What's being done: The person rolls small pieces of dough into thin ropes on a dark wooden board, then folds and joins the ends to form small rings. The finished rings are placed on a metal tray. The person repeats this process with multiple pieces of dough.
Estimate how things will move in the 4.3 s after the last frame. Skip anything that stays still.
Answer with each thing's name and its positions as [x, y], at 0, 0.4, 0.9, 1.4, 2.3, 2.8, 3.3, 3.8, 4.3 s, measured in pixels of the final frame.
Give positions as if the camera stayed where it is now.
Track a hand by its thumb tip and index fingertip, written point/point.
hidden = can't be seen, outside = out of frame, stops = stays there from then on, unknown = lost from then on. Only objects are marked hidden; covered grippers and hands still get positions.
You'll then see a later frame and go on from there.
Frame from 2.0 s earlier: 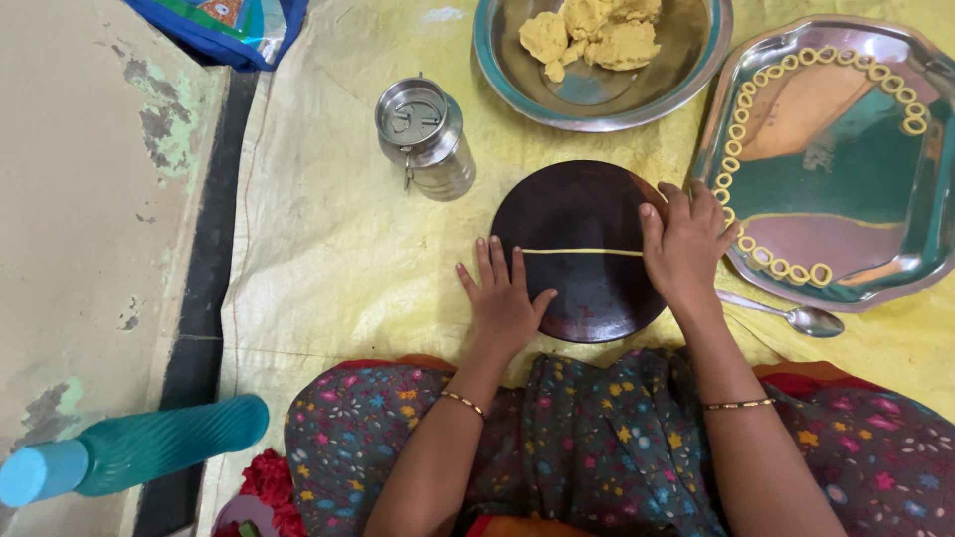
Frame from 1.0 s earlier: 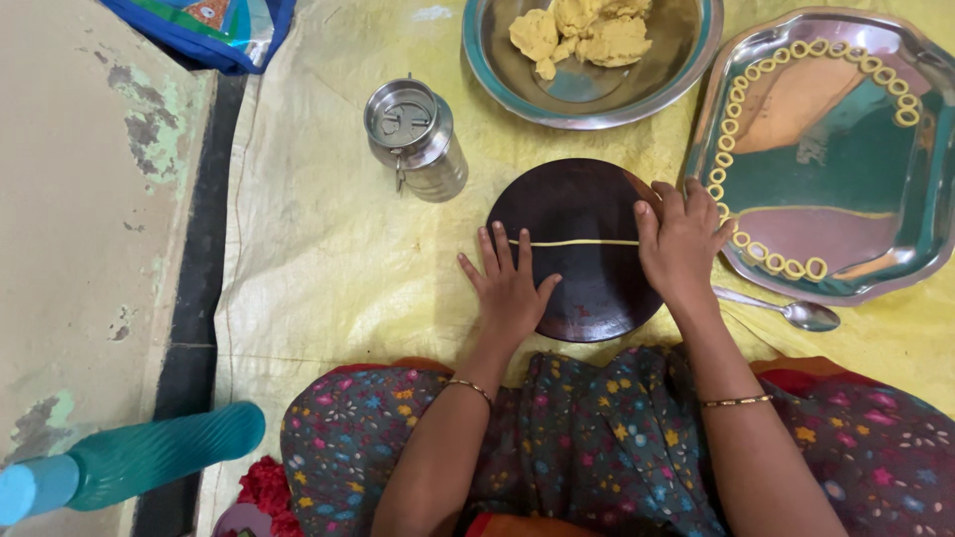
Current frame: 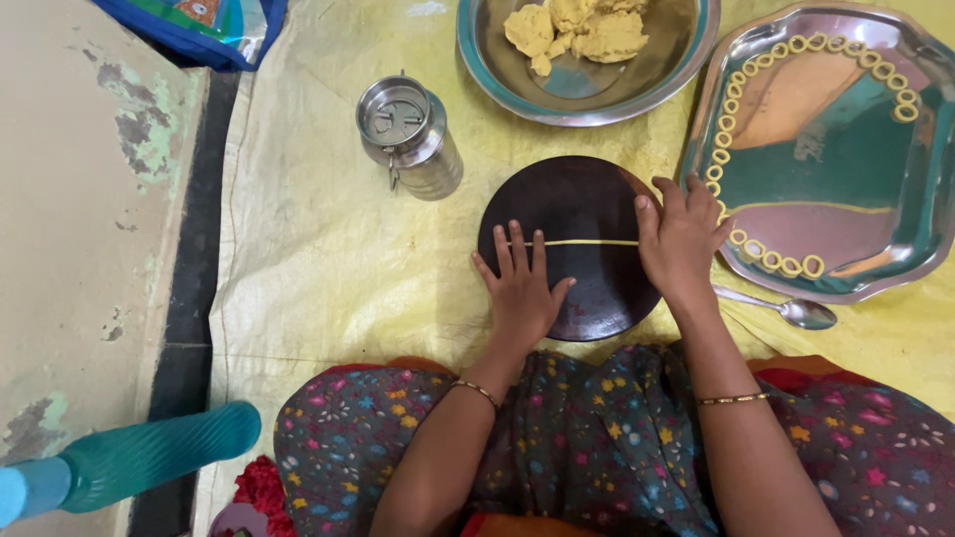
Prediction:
thin yellow dough rope: [570, 242] [571, 245] [574, 245] [575, 245] [571, 255] [571, 246] [579, 269] [577, 247] [571, 272]
left hand: [573, 281]/[538, 232] [596, 285]/[568, 234] [592, 281]/[564, 232] [594, 281]/[567, 232] [607, 301]/[564, 248] [624, 271]/[583, 222] [666, 331]/[632, 270] [671, 281]/[632, 226] [681, 283]/[663, 221]
right hand: [641, 202]/[658, 182] [647, 197]/[664, 180] [665, 188]/[680, 171] [672, 180]/[689, 163] [671, 185]/[687, 169] [675, 187]/[691, 171] [731, 168]/[738, 150] [735, 164]/[739, 149] [722, 167]/[731, 149]

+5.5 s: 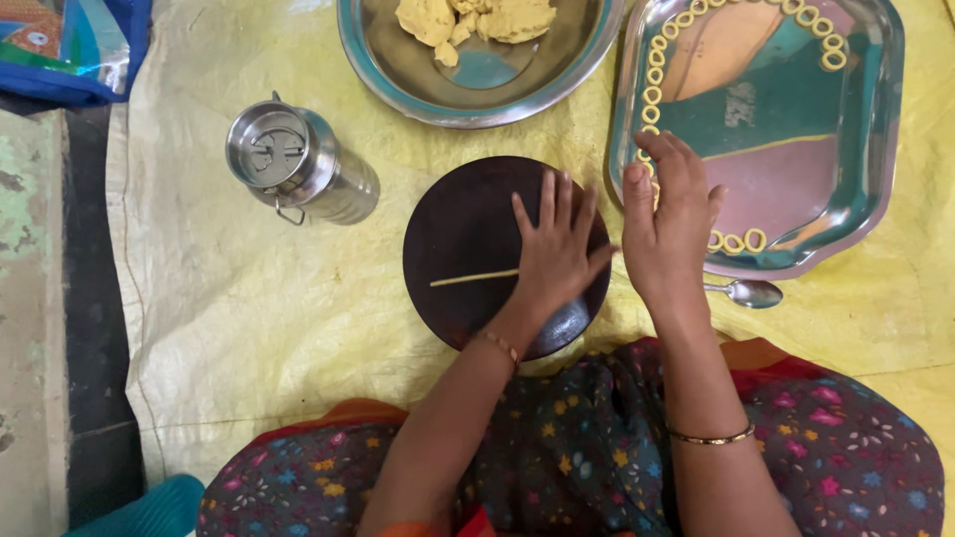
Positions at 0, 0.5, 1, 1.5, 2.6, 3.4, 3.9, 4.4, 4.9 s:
thin yellow dough rope: [516, 273] [514, 263] [522, 296] [521, 271] [525, 306] [526, 293] [520, 259] [523, 283] [523, 278]
left hand: [616, 249]/[590, 187] [607, 214]/[574, 160] [603, 307]/[586, 239] [583, 231]/[552, 174] [557, 317]/[542, 253] [512, 298]/[493, 238] [502, 231]/[478, 178] [549, 300]/[529, 236] [553, 283]/[515, 223]
right hand: [633, 167]/[642, 140] [621, 172]/[630, 147] [614, 176]/[623, 150] [613, 176]/[622, 151] [604, 182]/[612, 156] [598, 187]/[606, 161] [596, 188]/[604, 163] [583, 193]/[590, 168] [562, 213]/[567, 183]

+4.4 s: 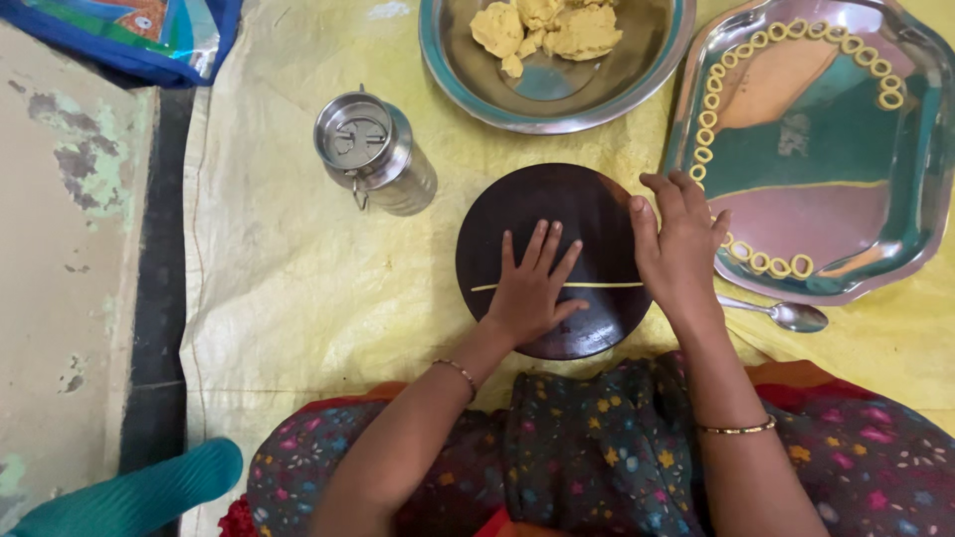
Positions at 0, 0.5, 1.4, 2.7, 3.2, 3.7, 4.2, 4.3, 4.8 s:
thin yellow dough rope: [561, 285] [562, 279] [560, 264] [554, 269] [559, 241] [557, 273] [553, 249] [554, 263] [568, 276]
left hand: [585, 303]/[572, 240] [590, 287]/[560, 226] [590, 264]/[553, 210] [475, 252]/[439, 229] [484, 248]/[466, 227] [480, 247]/[469, 227] [479, 247]/[449, 222] [478, 247]/[441, 221] [475, 248]/[435, 222]
right hand: [640, 199]/[646, 178] [616, 217]/[621, 190] [623, 217]/[633, 192] [572, 290]/[589, 233] [575, 224]/[592, 174] [565, 294]/[574, 237] [565, 246]/[582, 192] [566, 279]/[575, 223] [626, 250]/[647, 190]

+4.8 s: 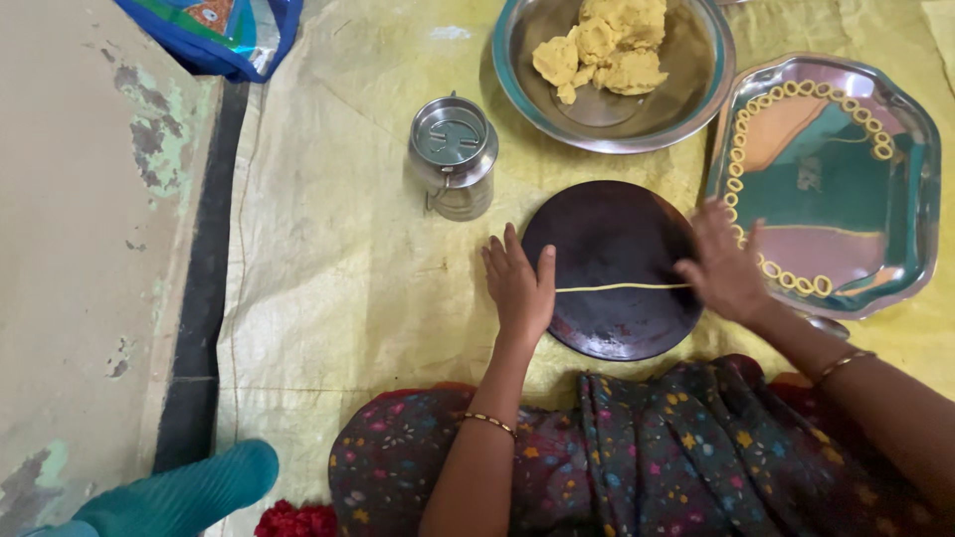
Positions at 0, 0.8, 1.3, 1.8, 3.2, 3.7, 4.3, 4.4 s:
thin yellow dough rope: [619, 285] [608, 262] [612, 283] [614, 265] [615, 294] [618, 266] [615, 286] [615, 286]
left hand: [552, 250]/[506, 226] [558, 255]/[520, 230] [558, 251]/[520, 228] [555, 249]/[517, 227] [544, 242]/[512, 221] [541, 240]/[509, 219] [516, 231]/[489, 218] [518, 232]/[493, 218]
right hand: [678, 262]/[697, 209] [632, 243]/[638, 198] [594, 290]/[597, 239] [589, 252]/[592, 203] [567, 321]/[562, 265] [558, 239]/[565, 192] [532, 305]/[525, 255] [532, 301]/[527, 252]

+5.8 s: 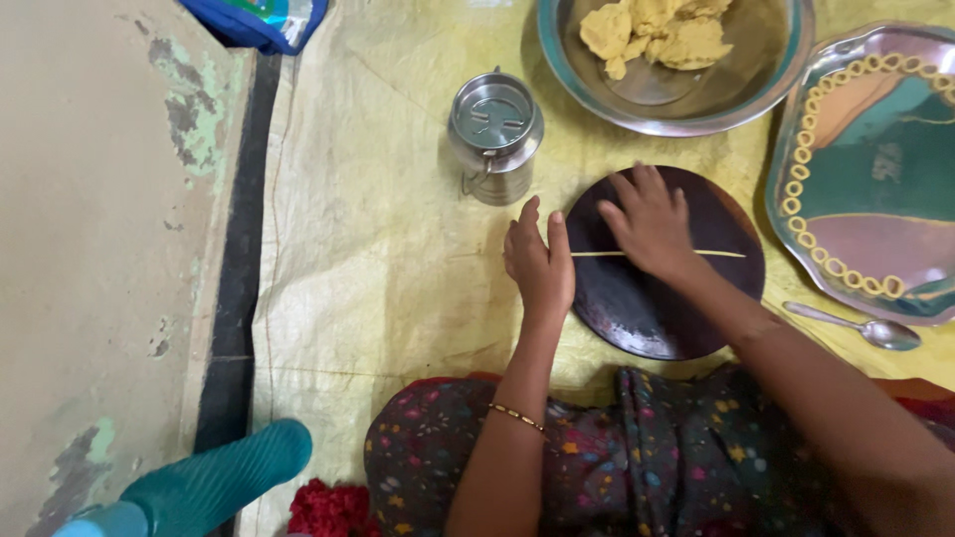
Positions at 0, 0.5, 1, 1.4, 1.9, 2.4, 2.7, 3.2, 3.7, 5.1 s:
thin yellow dough rope: [651, 252] [652, 249] [662, 249] [657, 250] [654, 247] [654, 244] [655, 246] [663, 247] [671, 246] [681, 242]
left hand: [557, 219]/[537, 200] [591, 244]/[582, 254] [628, 264]/[621, 254] [673, 255]/[671, 243] [679, 250]/[672, 246] [683, 238]/[688, 237] [687, 240]/[693, 239] [679, 240]/[685, 242] [682, 243]/[686, 245] [692, 243]/[688, 243]
right hand: [605, 210]/[619, 176] [767, 248]/[774, 251] [743, 256]/[744, 238] [734, 251]/[736, 247] [737, 230]/[744, 216] [700, 239]/[698, 226] [702, 234]/[706, 217] [723, 234]/[716, 216] [699, 246]/[696, 239] [703, 242]/[701, 224]

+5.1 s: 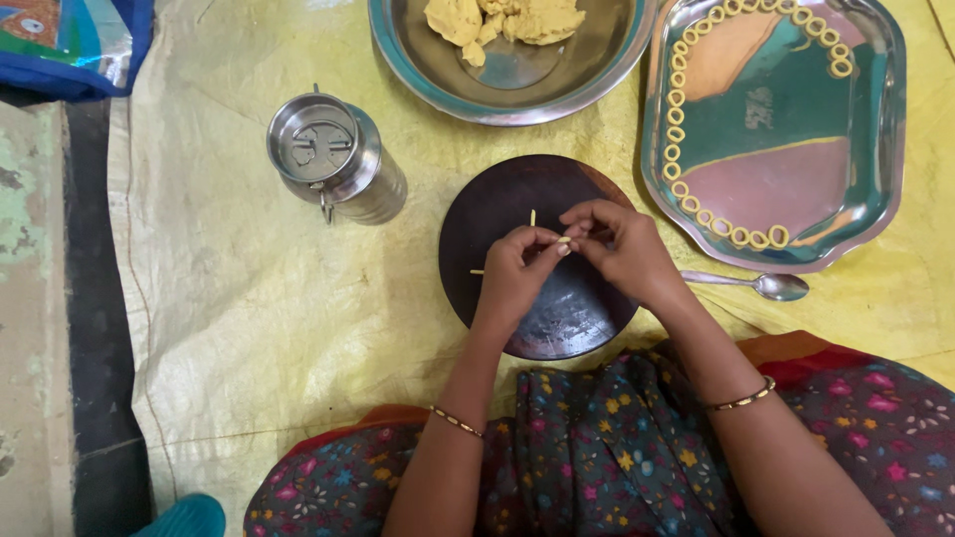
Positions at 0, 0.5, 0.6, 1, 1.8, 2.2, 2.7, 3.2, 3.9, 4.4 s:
thin yellow dough rope: [552, 246] [559, 256] [559, 255] [544, 250] [543, 247] [540, 247] [538, 253] [538, 251] [538, 252] [536, 263]
left hand: [562, 245]/[561, 245] [560, 249]/[568, 247] [556, 247]/[568, 244] [539, 234]/[553, 235] [544, 238]/[552, 235] [538, 237]/[549, 230] [530, 229]/[539, 239] [529, 228]/[541, 237] [528, 229]/[542, 232] [540, 235]/[546, 236]
right hand: [573, 243]/[568, 223] [573, 247]/[566, 227] [573, 244]/[567, 220] [576, 227]/[579, 189] [571, 234]/[570, 202] [572, 234]/[569, 203] [568, 236]/[565, 207] [562, 238]/[562, 209] [563, 239]/[563, 212] [664, 229]/[690, 215]

